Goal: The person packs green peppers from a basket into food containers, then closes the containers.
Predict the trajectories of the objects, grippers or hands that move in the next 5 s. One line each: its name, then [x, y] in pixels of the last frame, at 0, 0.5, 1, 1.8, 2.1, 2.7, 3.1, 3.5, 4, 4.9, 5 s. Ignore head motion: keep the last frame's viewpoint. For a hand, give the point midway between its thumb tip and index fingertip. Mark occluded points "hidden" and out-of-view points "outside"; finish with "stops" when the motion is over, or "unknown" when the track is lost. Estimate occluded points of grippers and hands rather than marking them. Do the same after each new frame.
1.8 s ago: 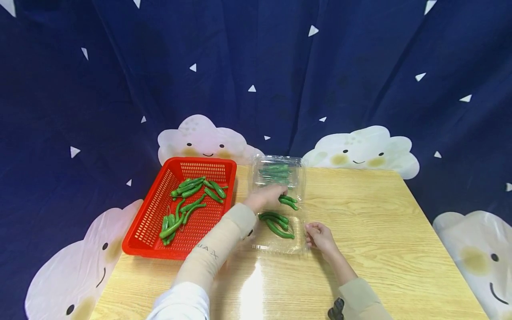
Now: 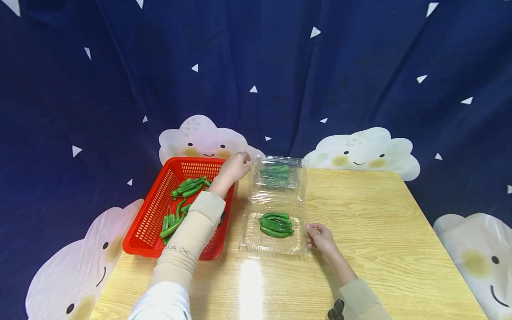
handful of long green peppers: [194, 208] [196, 209] [198, 210] [205, 213] [208, 210] [214, 216] [215, 216] [218, 214] [215, 209] [216, 191] [214, 181]
curved green pepper: [170, 230] [170, 230] [163, 233] [205, 223] [207, 227] [207, 227] [207, 227] [207, 227] [212, 222] [211, 226] [211, 226]
left hand: [251, 166] [207, 204] [201, 210] [209, 203] [211, 205] [208, 219] [217, 206] [218, 205] [218, 213] [220, 192] [222, 183]

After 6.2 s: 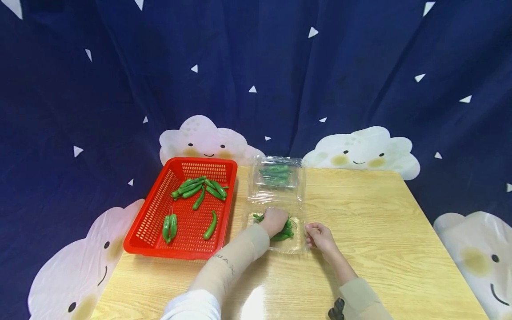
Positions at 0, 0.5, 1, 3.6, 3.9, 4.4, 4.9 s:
handful of long green peppers: [270, 222] [276, 233] stops
pair of short green peppers: [170, 228] [170, 228] [170, 228] [181, 198] [207, 175] [269, 182] [278, 216]
left hand: [282, 222] [289, 227] [288, 202] [192, 196] [214, 175] [274, 183] [282, 208]

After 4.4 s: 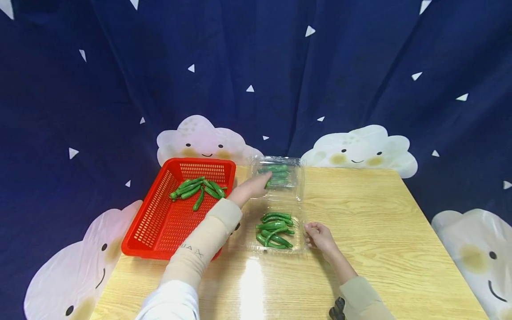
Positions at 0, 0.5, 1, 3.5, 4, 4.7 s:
pair of short green peppers: [268, 181] [278, 216] [273, 224] [265, 223] [265, 223] hidden
curved green pepper: [210, 227] [210, 227] [210, 227] hidden [253, 171] [283, 221]
left hand: [273, 183] [281, 208] [280, 214] unknown

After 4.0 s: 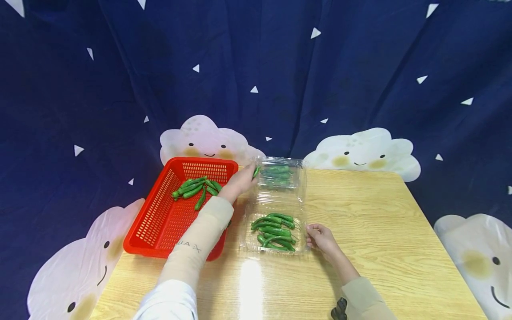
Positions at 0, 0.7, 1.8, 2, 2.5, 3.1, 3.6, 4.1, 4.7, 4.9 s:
curved green pepper: [256, 172] [285, 222] [273, 225] [273, 225] [273, 225] [273, 225] [273, 225] [273, 225] hidden hidden
slender green pepper: [201, 199] [201, 199] [201, 199] [201, 197] [202, 192] [203, 189] [235, 161] [281, 191] [283, 221] [283, 221]
left hand: [259, 175] [288, 224] [252, 165] [229, 168] [211, 196] [208, 196] [238, 167] [279, 195] [279, 219] [278, 221]

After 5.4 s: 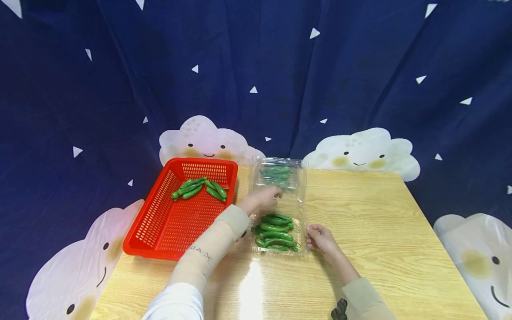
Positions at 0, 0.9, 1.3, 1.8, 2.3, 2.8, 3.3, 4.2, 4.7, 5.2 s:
plump green pepper: [219, 190] [219, 190] [219, 194] [217, 198] [219, 167] [256, 172] [283, 206] [274, 217] stops
left hand: [279, 199] [224, 195] [224, 199] [219, 201] [225, 174] [260, 171] [284, 206] [279, 211] [220, 171] [219, 195]

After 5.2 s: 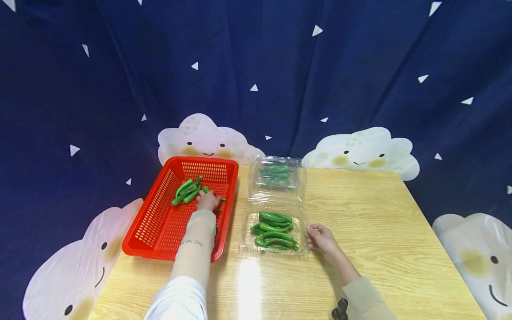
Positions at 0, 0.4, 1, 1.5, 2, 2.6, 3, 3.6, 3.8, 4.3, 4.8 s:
pair of thin green peppers: [211, 196] [210, 192] [211, 180] [246, 156] [291, 194] [289, 229] [286, 233] [278, 231] stops
left hand: [219, 194] [216, 195] [214, 181] [247, 159] [290, 197] [291, 227] [288, 231] [266, 183] [234, 169] [192, 196] [192, 202]

